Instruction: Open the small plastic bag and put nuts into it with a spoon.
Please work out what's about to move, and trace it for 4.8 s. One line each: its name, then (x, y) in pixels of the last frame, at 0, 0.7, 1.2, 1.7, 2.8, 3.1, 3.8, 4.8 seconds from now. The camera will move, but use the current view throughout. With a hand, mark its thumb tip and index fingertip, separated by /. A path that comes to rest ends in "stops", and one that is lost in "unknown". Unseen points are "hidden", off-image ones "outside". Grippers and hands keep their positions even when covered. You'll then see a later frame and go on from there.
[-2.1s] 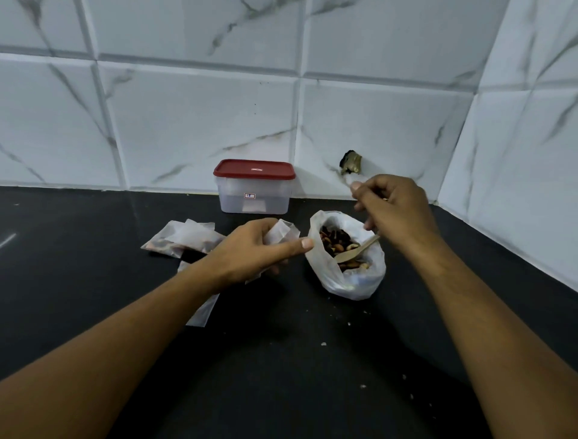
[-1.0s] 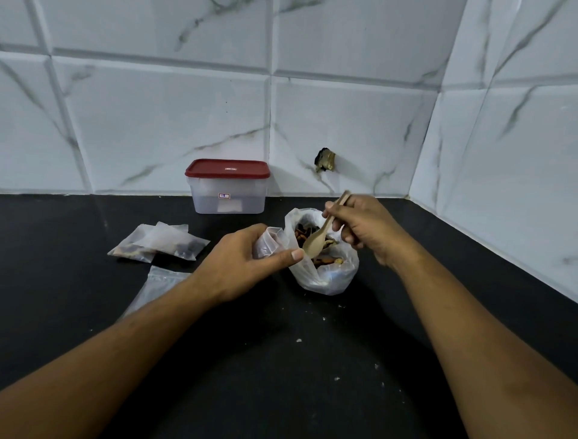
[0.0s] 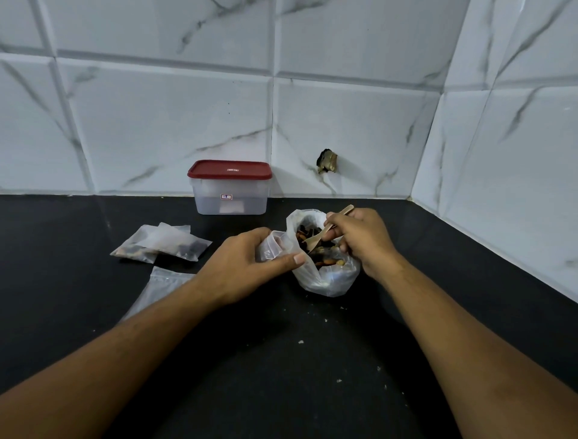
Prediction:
wooden spoon: (327, 229) (342, 215) (306, 217) (277, 215) (338, 227) (325, 231) (328, 210) (287, 208)
small clear zip bag: (273, 248) (271, 247) (264, 245) (260, 241) (268, 247) (270, 250) (266, 244) (256, 237)
left hand: (303, 256)/(292, 242) (304, 259)/(288, 243) (297, 254)/(276, 242) (293, 253)/(276, 234) (299, 261)/(285, 244) (301, 264)/(287, 247) (297, 256)/(284, 237) (288, 243)/(275, 227)
right hand: (332, 214)/(328, 227) (359, 205)/(351, 210) (318, 200)/(311, 208) (277, 216)/(269, 218) (347, 212)/(340, 223) (332, 221)/(328, 228) (343, 198)/(337, 204) (302, 199)/(294, 200)

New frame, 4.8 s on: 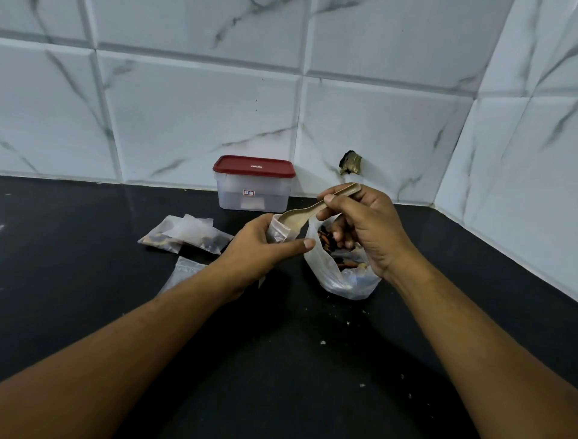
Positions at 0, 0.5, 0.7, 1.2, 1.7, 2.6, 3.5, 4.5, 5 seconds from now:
wooden spoon: (316, 207) (343, 196) (365, 211) (351, 233) (353, 231) (316, 217) (348, 195) (376, 232) (376, 232)
small clear zip bag: (281, 234) (284, 233) (287, 238) (293, 243) (294, 243) (286, 237) (281, 230) (272, 237) (279, 231)
left hand: (314, 243)/(299, 225) (313, 245)/(302, 226) (317, 251)/(305, 228) (325, 261)/(314, 238) (325, 260)/(315, 237) (318, 249)/(304, 231) (314, 237)/(300, 223) (259, 199)/(279, 217) (275, 200)/(277, 206)
right hand: (330, 199)/(322, 200) (354, 186)/(347, 189) (374, 195)/(366, 205) (358, 226)/(351, 233) (364, 223)/(357, 229) (323, 205)/(320, 212) (362, 186)/(359, 189) (338, 189)/(348, 181) (292, 219)/(300, 217)

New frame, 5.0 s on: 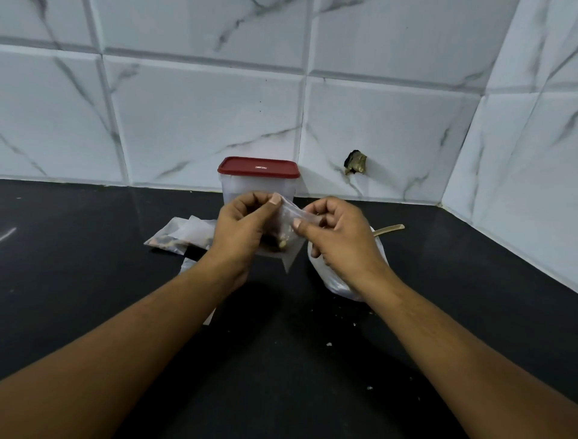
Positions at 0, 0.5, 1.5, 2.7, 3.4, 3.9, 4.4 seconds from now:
small clear zip bag: (283, 232) (294, 222) (271, 207) (275, 254) (281, 245) (290, 245) (288, 243)
left hand: (278, 201)/(280, 207) (279, 200)/(282, 201) (254, 176)/(257, 182) (280, 225)/(281, 210) (280, 228)/(285, 211) (283, 224)/(284, 220) (287, 225)/(283, 225)
right hand: (296, 220)/(303, 218) (316, 203)/(312, 204) (294, 240)/(296, 223) (295, 234)/(296, 232) (297, 229)/(297, 226) (301, 225)/(301, 224) (300, 226)/(301, 226)

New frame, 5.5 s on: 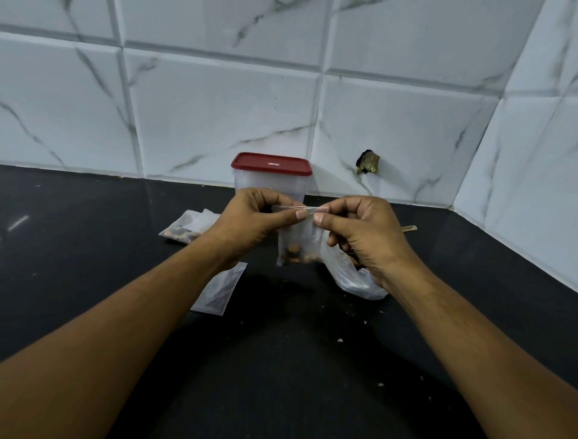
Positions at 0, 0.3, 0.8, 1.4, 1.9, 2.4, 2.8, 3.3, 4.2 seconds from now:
small clear zip bag: (301, 237) (302, 235) (306, 228) (311, 231) (311, 235) (309, 241) (310, 234) (306, 226) (215, 218)
left hand: (300, 214)/(300, 212) (304, 212)/(303, 213) (296, 208)/(294, 209) (302, 210)/(300, 208) (303, 211)/(302, 211) (306, 213)/(308, 218) (303, 206)/(305, 213) (296, 202)/(290, 209) (224, 195)/(212, 194)
right hand: (319, 217)/(319, 217) (313, 218)/(314, 214) (321, 211)/(322, 208) (320, 213)/(322, 211) (316, 216)/(316, 214) (314, 217)/(313, 219) (319, 214)/(317, 220) (333, 211)/(329, 213) (287, 241)/(284, 229)

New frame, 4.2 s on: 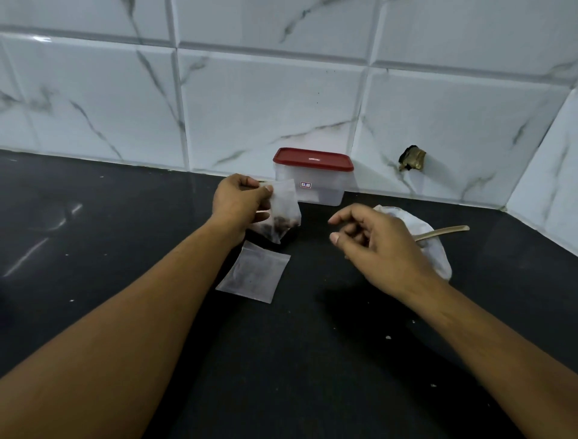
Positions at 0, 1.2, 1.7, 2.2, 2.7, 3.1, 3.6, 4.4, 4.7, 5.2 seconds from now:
small clear zip bag: (276, 208) (270, 219) (274, 208) stops
small clear zip bag: (255, 272) (262, 283) (305, 235) (333, 207) (339, 203) (348, 202) (367, 210) (347, 193) (348, 199) (349, 202)
left hand: (269, 188)/(258, 187) (262, 196)/(257, 202) (272, 164)/(282, 178) (326, 201)/(329, 209) (330, 187)/(311, 170) (353, 195)/(342, 172) (365, 219)/(358, 210) (361, 200)/(353, 211) (354, 204)/(350, 213) (353, 204)/(351, 212)
right hand: (333, 235)/(330, 223) (277, 297)/(271, 289) (320, 232)/(313, 232) (349, 202)/(347, 204) (350, 212)/(347, 219) (359, 201)/(355, 216) (370, 188)/(362, 211) (354, 214)/(357, 208) (356, 217)/(357, 207) (358, 212)/(358, 210)

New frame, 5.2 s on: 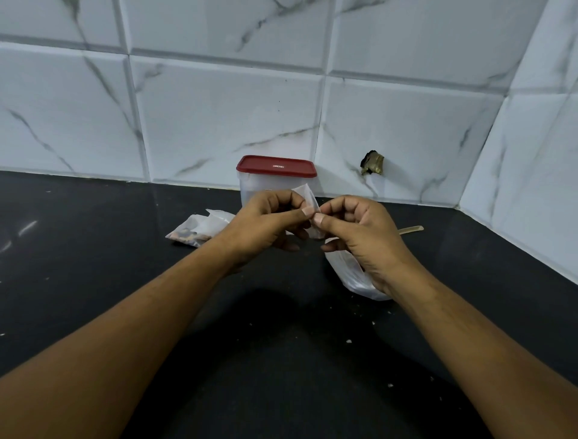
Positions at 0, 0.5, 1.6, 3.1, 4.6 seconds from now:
small clear zip bag: (309, 208) (317, 218) (323, 243) (325, 230) (294, 234)
left hand: (311, 210)/(310, 219) (308, 215)/(310, 224) (321, 235)/(313, 245) (324, 269)/(328, 195) (319, 256)/(309, 230)
right hand: (316, 219)/(317, 217) (339, 211)/(336, 215) (321, 232)/(316, 228) (325, 236)/(314, 222) (320, 198)/(309, 220)

